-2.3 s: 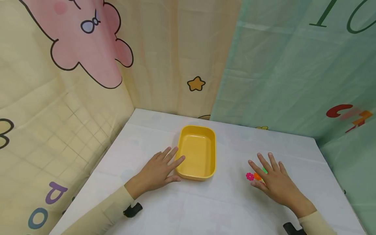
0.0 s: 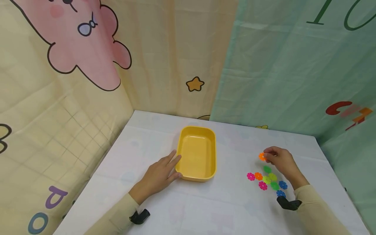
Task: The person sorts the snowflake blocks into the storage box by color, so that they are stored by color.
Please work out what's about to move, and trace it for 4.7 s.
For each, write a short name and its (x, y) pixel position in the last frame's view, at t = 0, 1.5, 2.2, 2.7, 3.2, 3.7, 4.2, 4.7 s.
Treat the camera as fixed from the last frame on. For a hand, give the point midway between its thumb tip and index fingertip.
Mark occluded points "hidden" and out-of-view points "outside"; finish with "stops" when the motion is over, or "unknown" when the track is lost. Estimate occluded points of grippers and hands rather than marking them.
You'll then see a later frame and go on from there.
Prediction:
orange snowflake block: (263, 157) (192, 138) (189, 140) stops
right hand: (264, 155) (193, 138) (190, 140) (196, 134) (236, 151) (262, 168) (255, 176) (256, 178)

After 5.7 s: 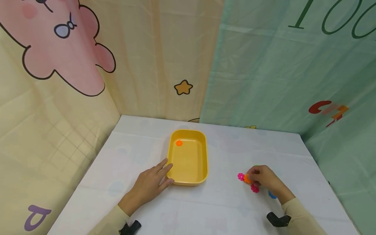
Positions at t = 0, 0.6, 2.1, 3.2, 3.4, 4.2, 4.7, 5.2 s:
orange snowflake block: (247, 180) (224, 147) (187, 139) (185, 144) stops
right hand: (247, 177) (225, 144) (189, 138) (188, 139) (191, 137) (238, 158) (263, 170) (276, 178)

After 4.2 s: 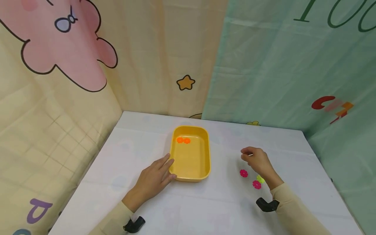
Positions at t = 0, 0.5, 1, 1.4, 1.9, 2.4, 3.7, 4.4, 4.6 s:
blue snowflake block: (275, 179) (275, 179) (275, 179) (275, 178) (275, 179) (276, 181) (262, 159) (234, 140) (227, 133)
right hand: (241, 154) (266, 167) (278, 174) (277, 177) (276, 180) (278, 181) (265, 159) (237, 138) (229, 132)

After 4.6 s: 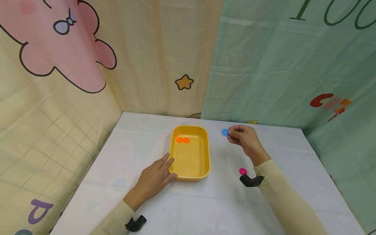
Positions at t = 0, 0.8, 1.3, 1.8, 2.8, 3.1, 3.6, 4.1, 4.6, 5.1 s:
blue snowflake block: (225, 132) (198, 128) (190, 131) (183, 141) (179, 147) stops
right hand: (228, 131) (200, 126) (190, 130) (183, 141) (182, 144) (182, 142) (192, 137) (232, 144) (272, 163) (275, 180)

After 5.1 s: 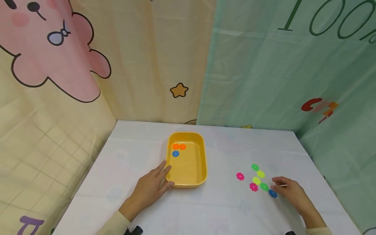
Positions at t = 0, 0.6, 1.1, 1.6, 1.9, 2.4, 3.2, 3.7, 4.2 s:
blue snowflake block: (273, 193) (273, 191) (273, 193) (273, 196) (270, 191) (254, 170) (224, 146) (207, 141) (193, 143)
right hand: (272, 184) (270, 192) (273, 195) (274, 196) (272, 189) (257, 170) (227, 145) (210, 139) (194, 142)

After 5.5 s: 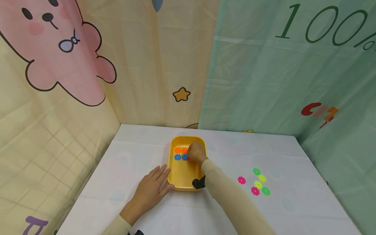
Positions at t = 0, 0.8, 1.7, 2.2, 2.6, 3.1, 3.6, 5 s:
green snowflake block: (257, 172) (257, 172) (257, 172) (257, 172) (257, 172) (257, 172) (257, 169) (247, 166)
right hand: (186, 157) (187, 150) (233, 154) (255, 162) (263, 167) (265, 168) (259, 169) (248, 163)

